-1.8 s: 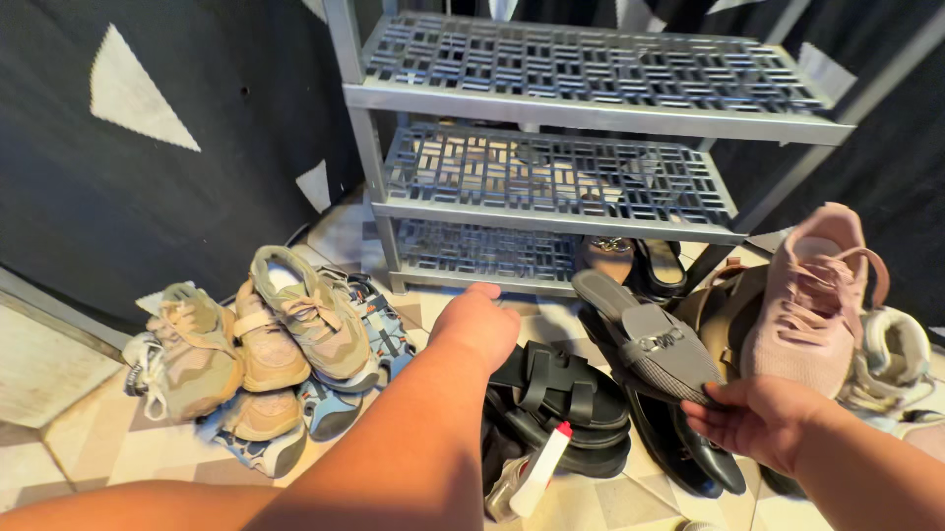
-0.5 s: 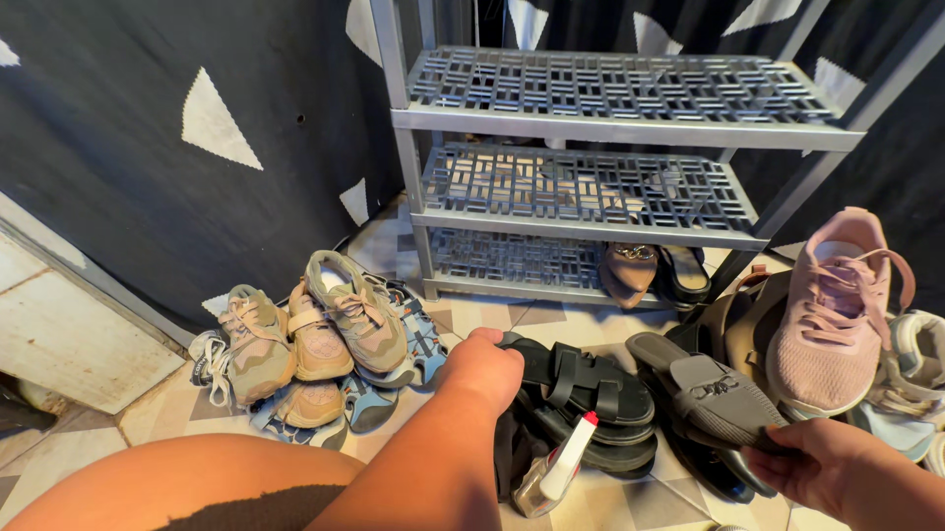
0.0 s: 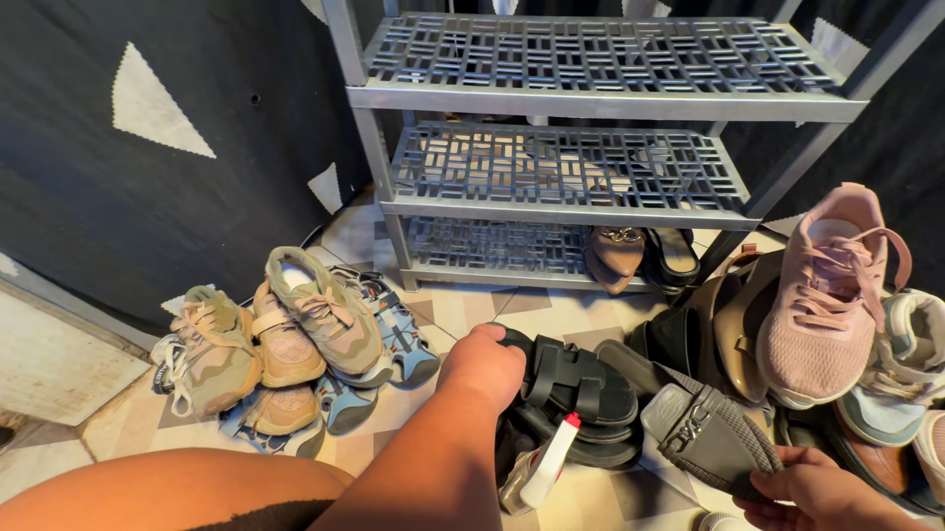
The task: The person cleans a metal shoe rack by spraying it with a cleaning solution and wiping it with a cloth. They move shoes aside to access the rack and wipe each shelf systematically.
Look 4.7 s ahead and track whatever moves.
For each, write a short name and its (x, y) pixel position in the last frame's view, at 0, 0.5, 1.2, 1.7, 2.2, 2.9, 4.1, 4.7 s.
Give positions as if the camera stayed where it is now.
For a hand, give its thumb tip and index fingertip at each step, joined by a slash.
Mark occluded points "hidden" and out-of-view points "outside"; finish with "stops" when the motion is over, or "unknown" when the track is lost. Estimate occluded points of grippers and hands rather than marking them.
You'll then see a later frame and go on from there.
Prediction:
grey mule with silver buckle: (694, 423) (669, 393) (674, 390) (681, 371) stops
tan mule with gold chain: (617, 248) (617, 248) (617, 248) (617, 248) (617, 248) (638, 236) (635, 400) (630, 391)
black cloth: hidden hidden hidden hidden hidden (504, 427) (506, 456) (508, 440)
left hand: (511, 351)/(495, 331) (519, 349)/(504, 332) (510, 344)/(496, 323) (519, 334)/(503, 315) (521, 317)/(507, 302) (498, 292)/(487, 279) (503, 325)/(492, 309) (514, 312)/(483, 282)
right hand: (754, 475)/(763, 456) (740, 429)/(745, 409) (715, 404)/(735, 412) (724, 347)/(723, 347) (659, 320)/(659, 310) (661, 259)/(659, 260) (703, 422)/(692, 401) (664, 327)/(663, 314)

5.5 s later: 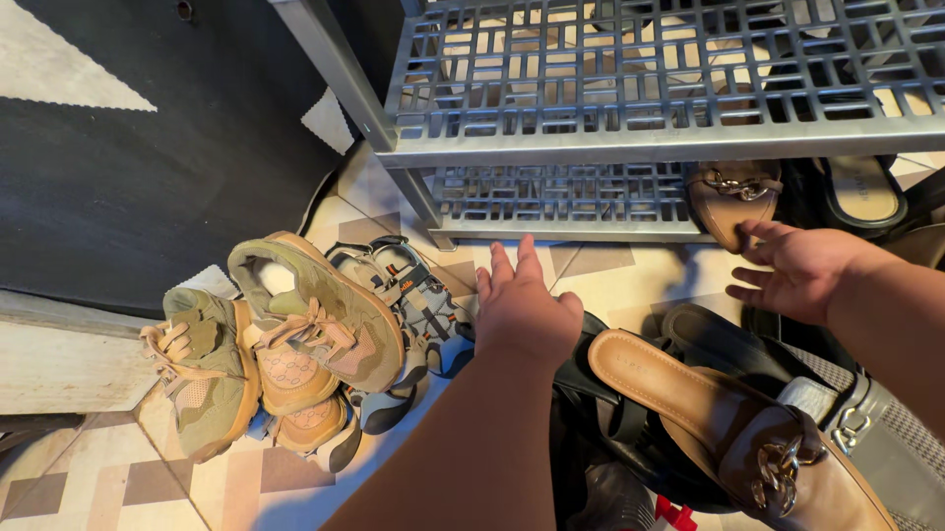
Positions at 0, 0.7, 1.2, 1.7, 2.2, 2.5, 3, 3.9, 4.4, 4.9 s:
tan mule with gold chain: (734, 198) (731, 197) (742, 250) (816, 405) (888, 423) (920, 475) (928, 476) stops
stacked pair of black loafers: (853, 192) (853, 192) (853, 192) (853, 192) (853, 192) (853, 192) (853, 192) (853, 192) (821, 196) (842, 278)
black cloth: (569, 472) (561, 470) (563, 471) (576, 507) hidden hidden hidden (580, 468) (577, 471) (592, 482)
left hand: (567, 296)/(522, 235) (542, 289)/(505, 238) (537, 308)/(502, 261) (561, 354)/(525, 294) (591, 369)/(552, 302) (610, 365)/(573, 299) (596, 345)/(561, 287) (562, 294)/(544, 253) (557, 299)/(541, 260) (580, 312)/(553, 259)
right hand: (750, 250)/(738, 227) (743, 229)/(738, 234) (792, 290)/(778, 291) (920, 432)/(913, 404) (919, 432)/(939, 460) outside (878, 328)/(882, 276) (840, 209)/(830, 222) (839, 206)/(815, 227) (888, 282)/(852, 300)

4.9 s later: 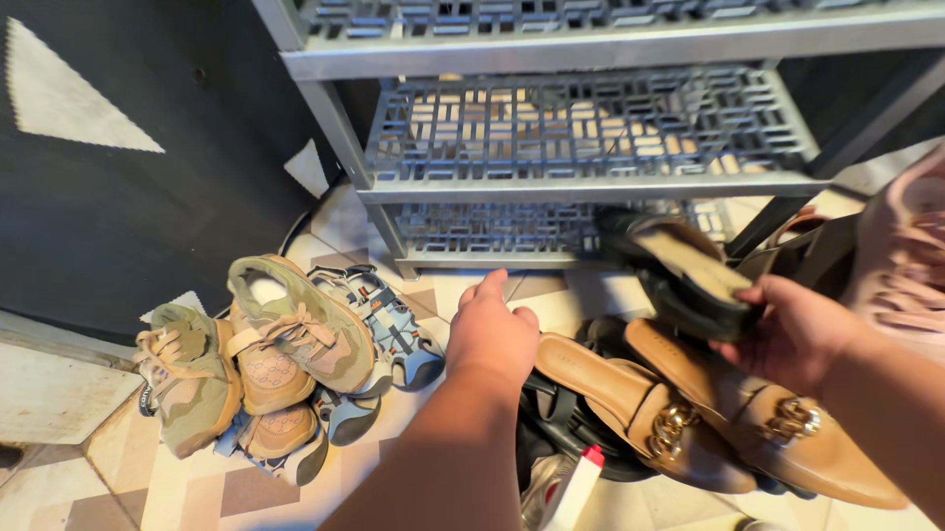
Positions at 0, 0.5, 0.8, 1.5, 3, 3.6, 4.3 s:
stacked pair of black loafers: (679, 274) (696, 429) (684, 435) (719, 421) outside outside hidden
black cloth: (529, 450) hidden hidden hidden hidden hidden (511, 498)
left hand: (516, 312)/(496, 275) (504, 372)/(484, 326) (505, 385)/(484, 337) (531, 377)/(511, 331) (758, 347)/(736, 297) (728, 345)/(705, 295) (500, 381)/(484, 337)
right hand: (744, 293)/(725, 308) (800, 434)/(777, 440) (775, 438)/(764, 411) (810, 431)/(791, 413) outside outside (860, 301)/(866, 304)

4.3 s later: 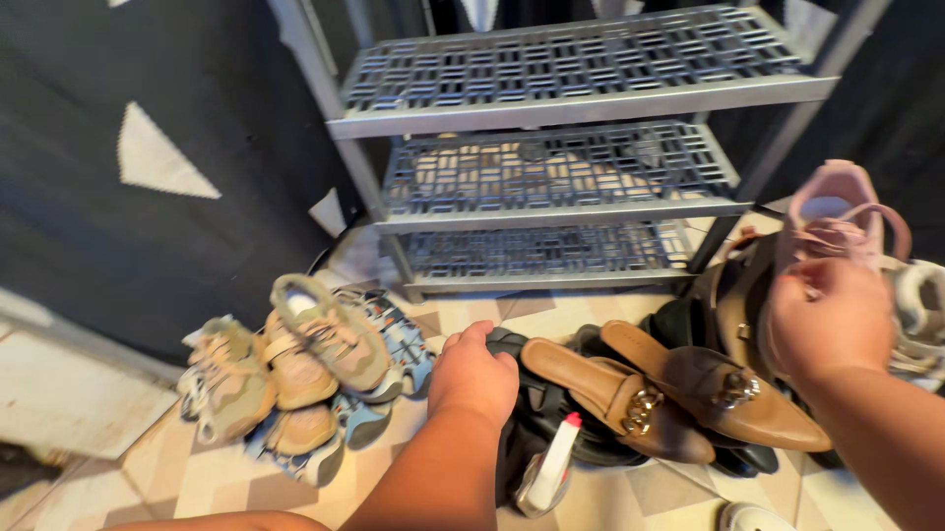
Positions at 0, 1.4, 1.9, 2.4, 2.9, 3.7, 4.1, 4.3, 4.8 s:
clear spray bottle with white and red trigger: (543, 475) (534, 442) (540, 456) (552, 238) outside outside outside outside outside
black cloth: (511, 454) hidden (516, 429) (469, 236) (563, 254) outside outside outside outside
left hand: (498, 356)/(484, 325) (518, 454)/(504, 415) (505, 438)/(493, 369) (601, 335)/(534, 218) (710, 3)/outside outside outside outside outside
right hand: (789, 277)/(798, 281) (563, 428)/(569, 424) (572, 429)/(578, 437) (596, 138)/(587, 161) outside outside outside outside outside

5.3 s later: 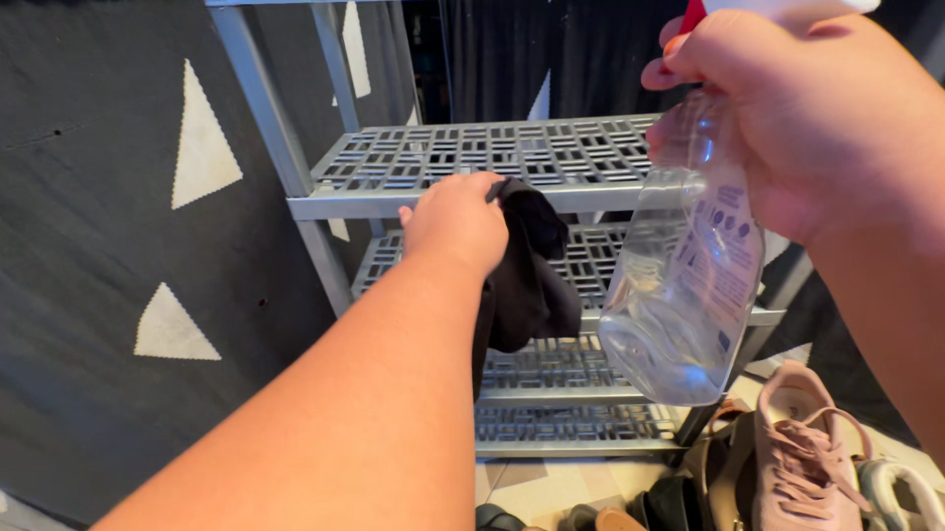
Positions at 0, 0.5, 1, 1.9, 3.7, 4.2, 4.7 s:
clear spray bottle with white and red trigger: (694, 221) (739, 197) (688, 123) (925, 44) (645, 465) (625, 464) (618, 494)
black cloth: (524, 268) (533, 261) (526, 112) (540, 137) hidden hidden (528, 226)
left hand: (494, 202)/(493, 178) (493, 95)/(481, 104) (490, 32)/(480, 19) (489, 30)/outside unknown
right hand: (676, 55)/(673, 35) outside/(699, 9) outside outside (665, 414)/(663, 422) (636, 457)/(629, 439) (638, 483)/(637, 471)

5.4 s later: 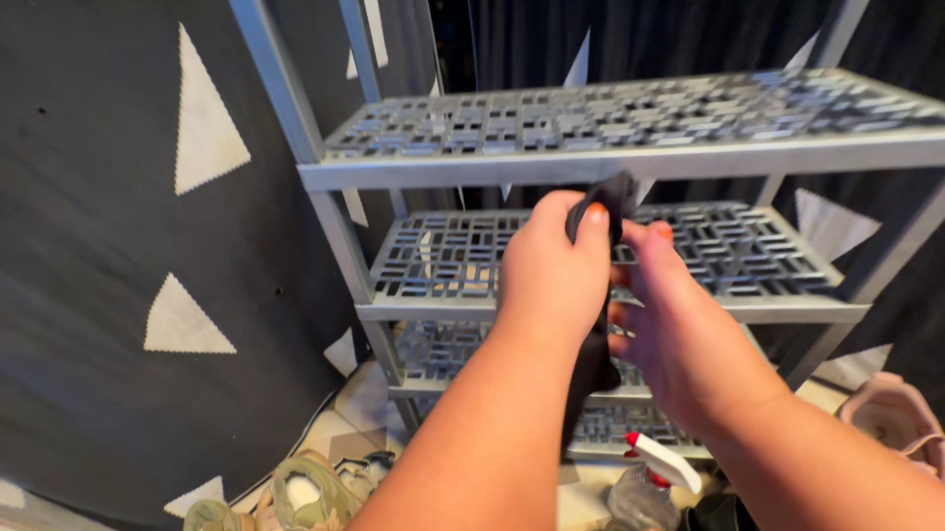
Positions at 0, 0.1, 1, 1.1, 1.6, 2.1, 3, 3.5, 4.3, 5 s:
black cloth: (598, 317) (613, 314) outside outside (668, 3) outside outside outside outside outside
left hand: (602, 208)/(588, 210) (627, 120)/(593, 126) outside outside outside outside outside outside outside outside
right hand: (646, 250)/(605, 252) (633, 207)/(604, 191) unknown

